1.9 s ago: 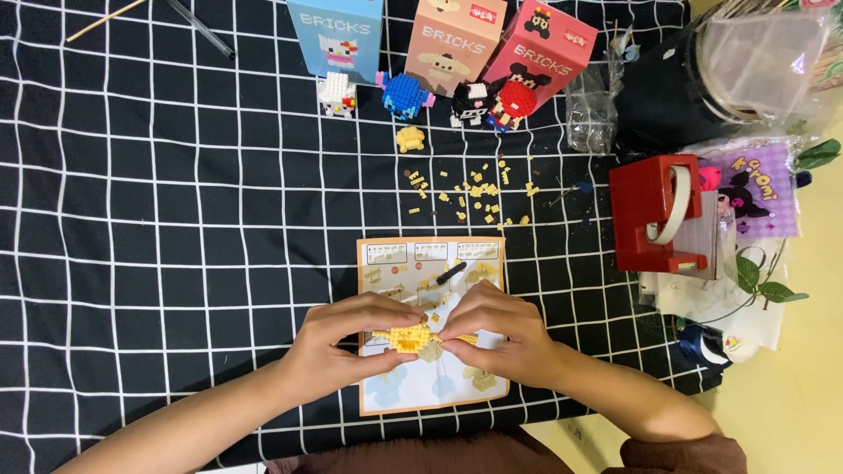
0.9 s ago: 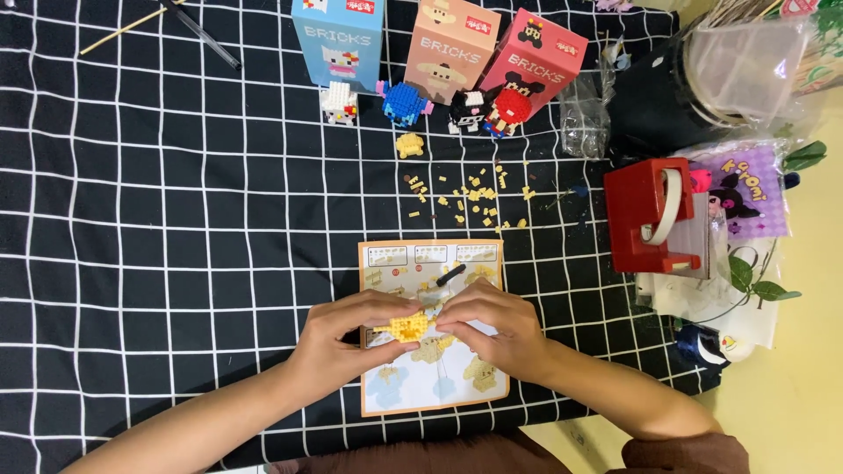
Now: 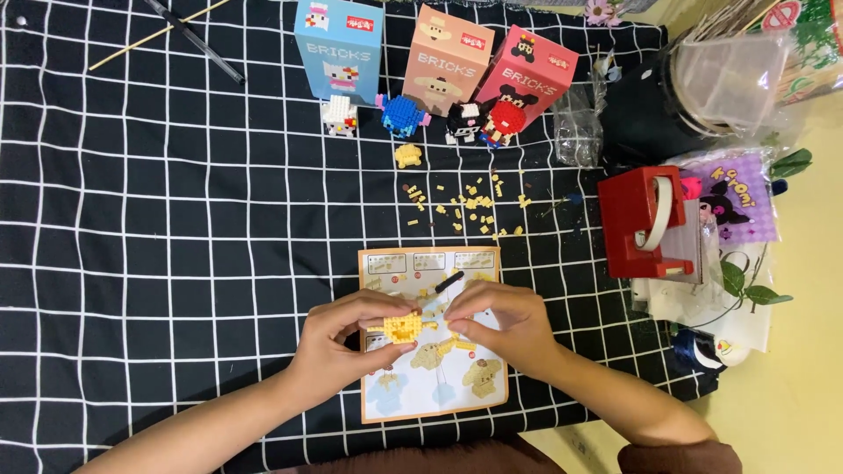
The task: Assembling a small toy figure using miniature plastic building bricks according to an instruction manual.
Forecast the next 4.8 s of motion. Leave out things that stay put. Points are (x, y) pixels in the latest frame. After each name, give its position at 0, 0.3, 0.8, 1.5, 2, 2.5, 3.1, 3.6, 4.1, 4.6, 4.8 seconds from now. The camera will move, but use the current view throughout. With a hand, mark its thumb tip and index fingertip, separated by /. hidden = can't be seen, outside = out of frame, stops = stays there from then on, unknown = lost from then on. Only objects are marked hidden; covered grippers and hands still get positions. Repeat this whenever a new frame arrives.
partly built yellow brick figure: (402, 328) (404, 338) (404, 341) (406, 350) (406, 351) (405, 340) (409, 332) (407, 337) (414, 344) (413, 351) (404, 340)
left hand: (411, 353)/(411, 314) (414, 356)/(411, 327) (414, 357)/(413, 333) (413, 366)/(414, 339) (413, 367)/(414, 340) (415, 358)/(412, 329) (418, 352)/(417, 319) (415, 355)/(415, 332) (414, 365)/(418, 358) (416, 368)/(421, 351) (414, 359)/(417, 330)
right hand: (449, 330)/(449, 319) (437, 341)/(437, 330) (437, 341)/(437, 329) (437, 344)/(440, 336) (437, 344)/(444, 338) (435, 341)/(439, 331) (438, 341)/(439, 322) (439, 344)/(440, 325) (447, 351)/(443, 344) (441, 351)/(440, 341) (437, 339)/(439, 330)

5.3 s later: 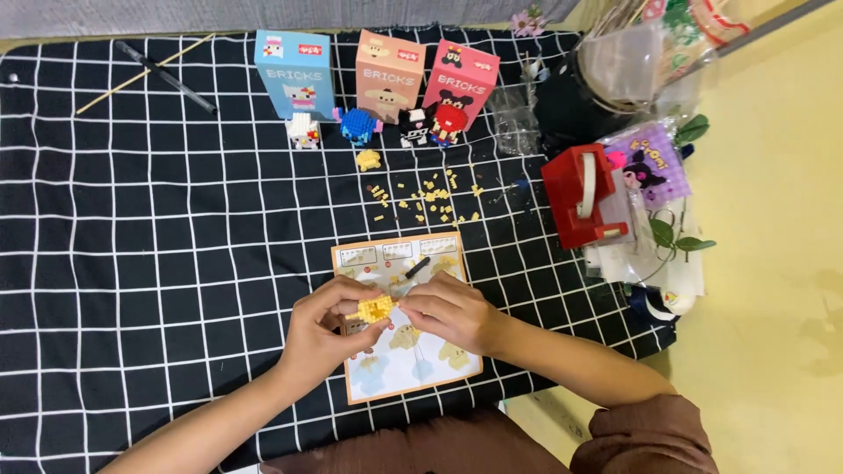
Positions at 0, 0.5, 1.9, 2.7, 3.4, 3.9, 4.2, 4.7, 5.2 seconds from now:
partly built yellow brick figure: (374, 309) (360, 305) (359, 302) (361, 298) (362, 290) (369, 291) (365, 283) (361, 280) (360, 275)
left hand: (387, 327)/(382, 293) (368, 319)/(370, 290) (367, 321)/(367, 293) (366, 317)/(371, 287) (360, 304)/(370, 279) (375, 304)/(375, 276) (364, 297)/(374, 270) (360, 292)/(369, 268) (359, 293)/(362, 279)
right hand: (403, 310)/(404, 303) (410, 298)/(409, 303) (408, 214)/(396, 204) (387, 202)/(385, 197) (405, 237)/(401, 236) (412, 261)/(406, 262) (408, 260)/(403, 258) (409, 266)/(404, 258) (405, 268)/(407, 267)

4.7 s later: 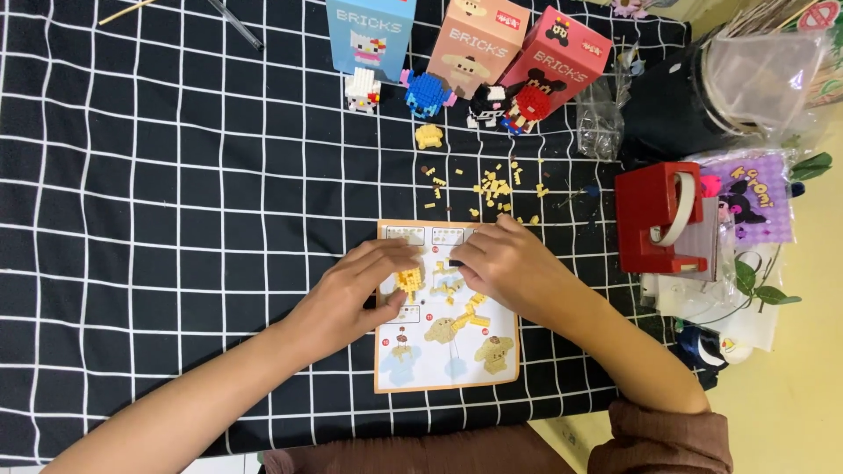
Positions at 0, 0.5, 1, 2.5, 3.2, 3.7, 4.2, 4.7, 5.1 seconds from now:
small black brick separator tool: (457, 262) (453, 271) (466, 297) hidden hidden hidden hidden hidden hidden
left hand: (406, 292)/(422, 268) (405, 293)/(411, 278) (405, 291)/(411, 280) (406, 292)/(407, 286) (417, 305)/(413, 284) stops
right hand: (459, 268)/(454, 258) (454, 270)/(457, 269) (473, 301)/(468, 301) (436, 296)/(429, 294) (438, 299)/(426, 292) (444, 287)/(424, 283) (449, 281)/(434, 271) (443, 279)/(437, 279) (484, 287)/(455, 275)

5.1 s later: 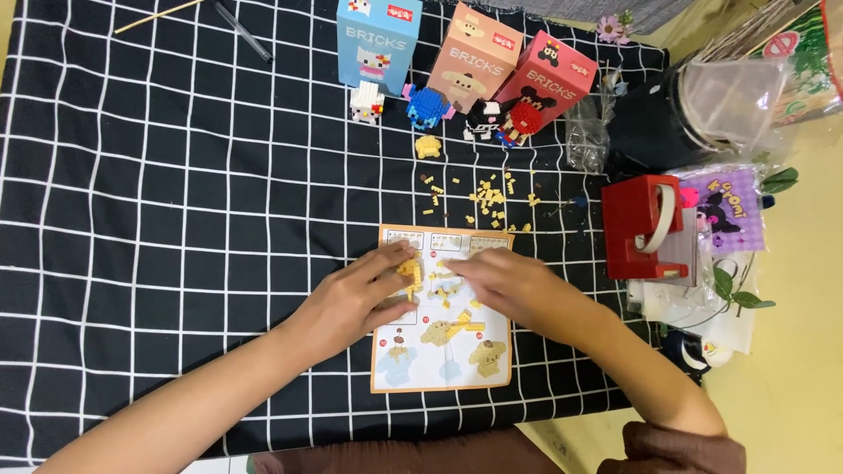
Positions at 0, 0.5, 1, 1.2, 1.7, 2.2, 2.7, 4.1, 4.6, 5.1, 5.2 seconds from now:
small black brick separator tool: hidden hidden hidden hidden hidden (461, 295) (417, 284) (412, 290) hidden hidden hidden
right hand: (480, 288)/(452, 276) (458, 330)/(458, 282) (441, 317)/(440, 305) (455, 318)/(456, 310) (446, 310)/(437, 296) (477, 288)/(443, 298) (435, 298)/(420, 294) (430, 300)/(417, 295) stops

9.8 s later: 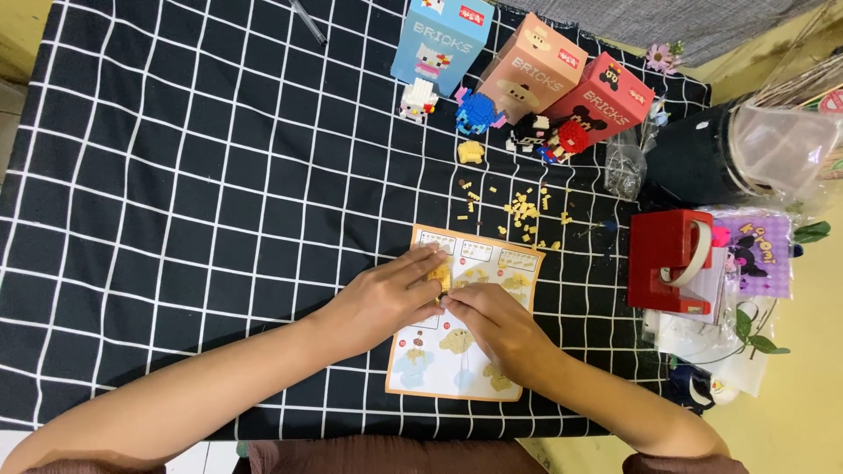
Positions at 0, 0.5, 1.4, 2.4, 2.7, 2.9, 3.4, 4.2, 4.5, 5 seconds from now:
partly built yellow brick figure: (441, 278) (441, 277) (441, 276) (442, 279) (443, 281) (444, 282) (443, 282) (444, 281) (453, 287) (455, 292)
small black brick separator tool: (441, 300) hidden hidden hidden hidden hidden (489, 312) (453, 295) (468, 301) (466, 309)
right hand: (459, 314)/(443, 302) (461, 310)/(446, 300) (456, 325)/(448, 293) (471, 337)/(452, 323) (462, 329)/(450, 325) (465, 323)/(454, 321) (473, 319)/(466, 305) (464, 300)/(452, 291) (478, 310)/(473, 312) (477, 317)/(472, 311)

